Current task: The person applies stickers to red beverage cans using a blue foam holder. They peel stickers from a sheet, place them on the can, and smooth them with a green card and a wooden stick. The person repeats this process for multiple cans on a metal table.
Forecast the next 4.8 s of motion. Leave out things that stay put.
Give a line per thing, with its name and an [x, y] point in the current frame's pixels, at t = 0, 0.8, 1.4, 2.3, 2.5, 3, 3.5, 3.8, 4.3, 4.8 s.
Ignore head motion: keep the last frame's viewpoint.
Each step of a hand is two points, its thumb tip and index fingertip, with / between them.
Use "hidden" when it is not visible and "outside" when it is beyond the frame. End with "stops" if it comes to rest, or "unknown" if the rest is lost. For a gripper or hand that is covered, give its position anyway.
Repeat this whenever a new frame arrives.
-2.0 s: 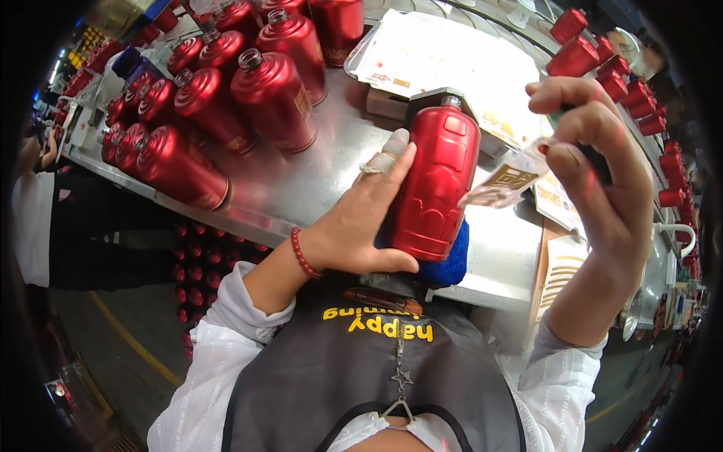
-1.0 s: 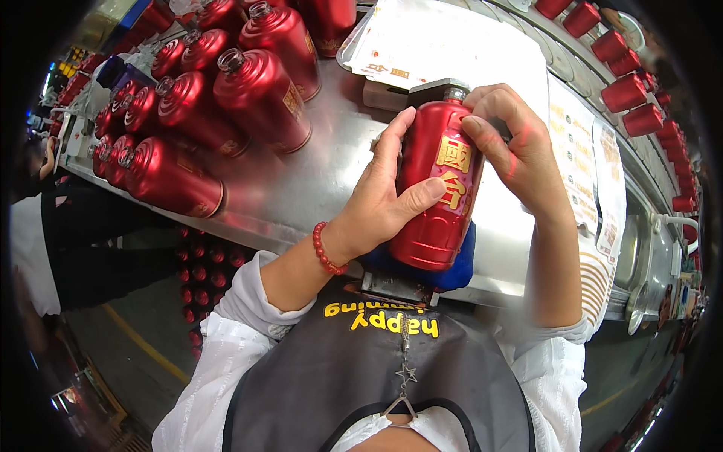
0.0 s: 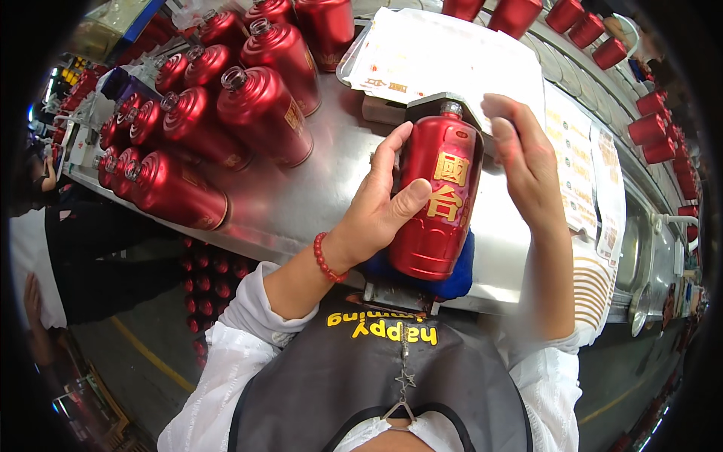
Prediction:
left hand: [434, 190]/[406, 129] [440, 160]/[417, 117] [448, 133]/[433, 122] [443, 160]/[423, 113] [441, 158]/[423, 113] [443, 199]/[411, 118] [454, 177]/[473, 131] [451, 129]/[453, 103] [452, 131]/[454, 104] [439, 122]/[445, 105]
right hand: [487, 125]/[482, 108] [448, 202]/[485, 146] [448, 204]/[484, 146] [458, 200]/[485, 149] [457, 202]/[486, 149] [453, 209]/[483, 148] [451, 214]/[484, 147] [449, 215]/[484, 149] [449, 216]/[484, 149] [478, 202]/[504, 147]

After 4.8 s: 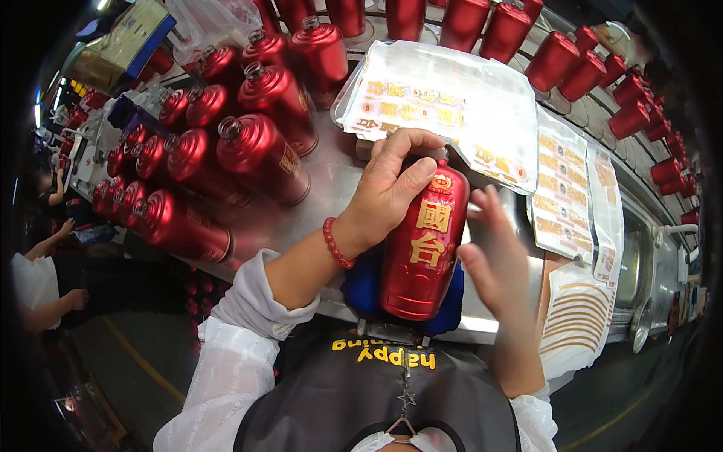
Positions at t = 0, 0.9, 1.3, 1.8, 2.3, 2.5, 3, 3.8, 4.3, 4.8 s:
green scraper card with black grip: hidden [481, 180] [485, 185] [482, 182] [512, 178] [477, 174] [489, 164] [501, 202] [494, 181] [489, 198]
left hand: [426, 166]/[433, 146] [439, 184]/[438, 176] [417, 196]/[410, 161] [428, 209]/[408, 165] [433, 245]/[450, 216] [428, 239]/[446, 213] [428, 196]/[442, 170] [439, 177]/[433, 151] [425, 166]/[431, 149] [438, 178]/[432, 146]
right hand: [463, 243]/[491, 186] [483, 179]/[475, 161] [452, 185]/[465, 180] [451, 178]/[461, 176] [498, 180]/[500, 145] [470, 163]/[472, 143] [483, 142]/[484, 137] [504, 185]/[506, 170] [487, 198]/[470, 173] [490, 178]/[482, 169]

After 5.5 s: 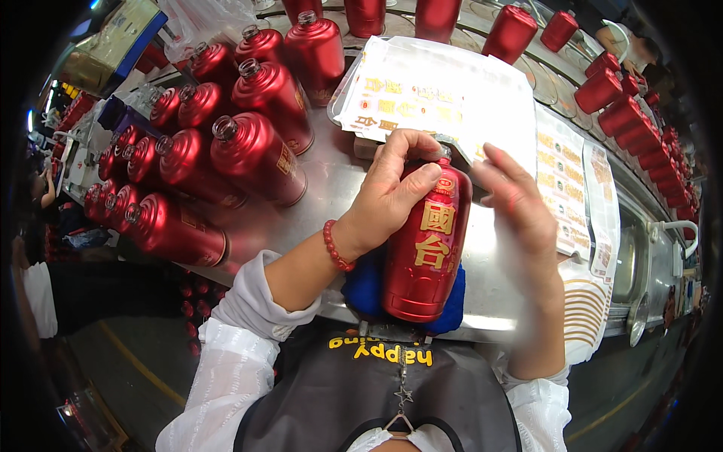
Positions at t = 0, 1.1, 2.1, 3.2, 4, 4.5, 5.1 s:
green scraper card with black grip: hidden [430, 289] [467, 253] [469, 254] hidden hidden hidden
gold dragon band sticker with green emblem: hidden hidden hidden [561, 153] [561, 153] [551, 147] [572, 138]
left hand: [433, 173]/[433, 147] [387, 299]/[399, 239] [336, 146]/[386, 138] [416, 316]/[450, 262] [382, 309]/[403, 248] [362, 300]/[372, 239] [374, 264]/[381, 207]
right hand: [494, 201]/[480, 163] [436, 270]/[436, 254] [478, 219]/[478, 208] [477, 234]/[469, 230] [571, 213]/[564, 197] [569, 158]/[583, 162] [589, 117]/[594, 120]

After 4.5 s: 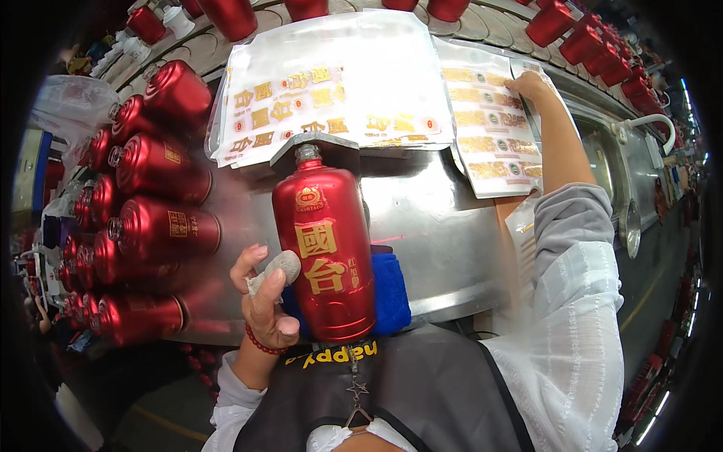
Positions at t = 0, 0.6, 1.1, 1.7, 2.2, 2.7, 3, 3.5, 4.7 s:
gold dragon band sticker with green emblem: [480, 78] [492, 63] [392, 254] [347, 297] [346, 296] [344, 296] [342, 297] [342, 297] [345, 291]
left hand: [292, 331]/[279, 268] [279, 300]/[267, 238] [330, 270]/[335, 247] [309, 292]/[304, 297] [309, 289]/[302, 294] [310, 288]/[300, 290] [309, 291]/[300, 290] [321, 306]/[285, 237] [330, 316]/[288, 227]
right hand: [504, 83]/[521, 83] [504, 33]/[513, 35] [504, 289]/[535, 229] [423, 268]/[436, 268] [417, 269]/[432, 270] [415, 268]/[406, 248] [383, 301]/[367, 275] [380, 308]/[375, 261] [395, 307]/[374, 294]

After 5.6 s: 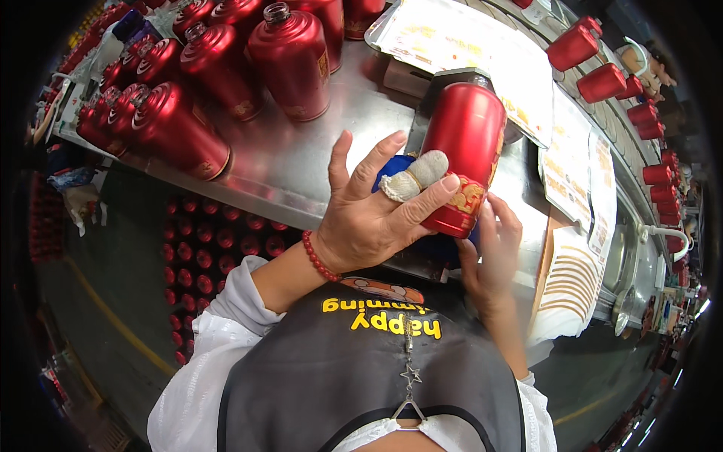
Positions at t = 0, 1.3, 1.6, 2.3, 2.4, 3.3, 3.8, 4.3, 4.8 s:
gold Chinese character sticker: [498, 141] [449, 132] [445, 130] [432, 129] [434, 129] [456, 133] [482, 143] [483, 144] [495, 147]
green scraper card with black grip: hidden hidden hidden [475, 213] [486, 213] [521, 197] [473, 207] [476, 232] [479, 225]
gold dragon band sticker with green emblem: [465, 197] [443, 194] [440, 193] [432, 188] [437, 190] [444, 192] [454, 197] [455, 198] [447, 193]
left hand: [431, 225]/[443, 172] [440, 237]/[436, 147] [442, 238]/[430, 147] [430, 233]/[408, 147] [431, 231]/[410, 145] [431, 227]/[428, 143] [437, 230]/[436, 135] [453, 220]/[425, 127] [440, 236]/[426, 129]
right hand: [467, 236]/[481, 199] [458, 240]/[477, 204] [462, 241]/[476, 206] [481, 191]/[482, 184] [494, 195]/[493, 191] [484, 213]/[497, 191] [471, 234]/[482, 215] [481, 219]/[484, 212] [490, 208]/[491, 194]

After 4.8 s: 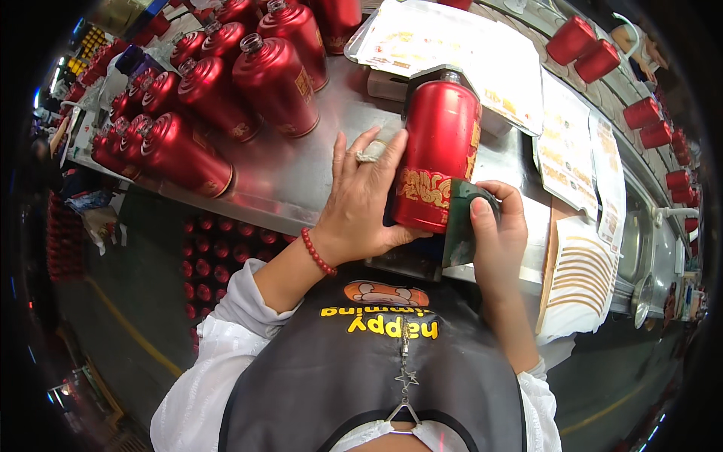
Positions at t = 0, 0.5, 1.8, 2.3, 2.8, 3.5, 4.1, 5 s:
gold Chinese character sticker: [474, 138] hidden [446, 128] [452, 131] [452, 131] hidden hidden hidden
green scraper card with black grip: [468, 219] [445, 203] hidden hidden hidden [587, 300] hidden hidden
left hand: [430, 233]/[401, 130] [439, 220]/[418, 136] [405, 217]/[380, 153] [513, 318]/[545, 310] [513, 326]/[546, 312] [591, 279]/[634, 167] unknown
right hand: [476, 200]/[478, 187] [450, 175]/[458, 171] [589, 247]/[581, 228] [563, 319]/[566, 302] [567, 315]/[568, 302] [568, 281]/[596, 259] [490, 231]/[504, 208] [503, 227]/[504, 207]

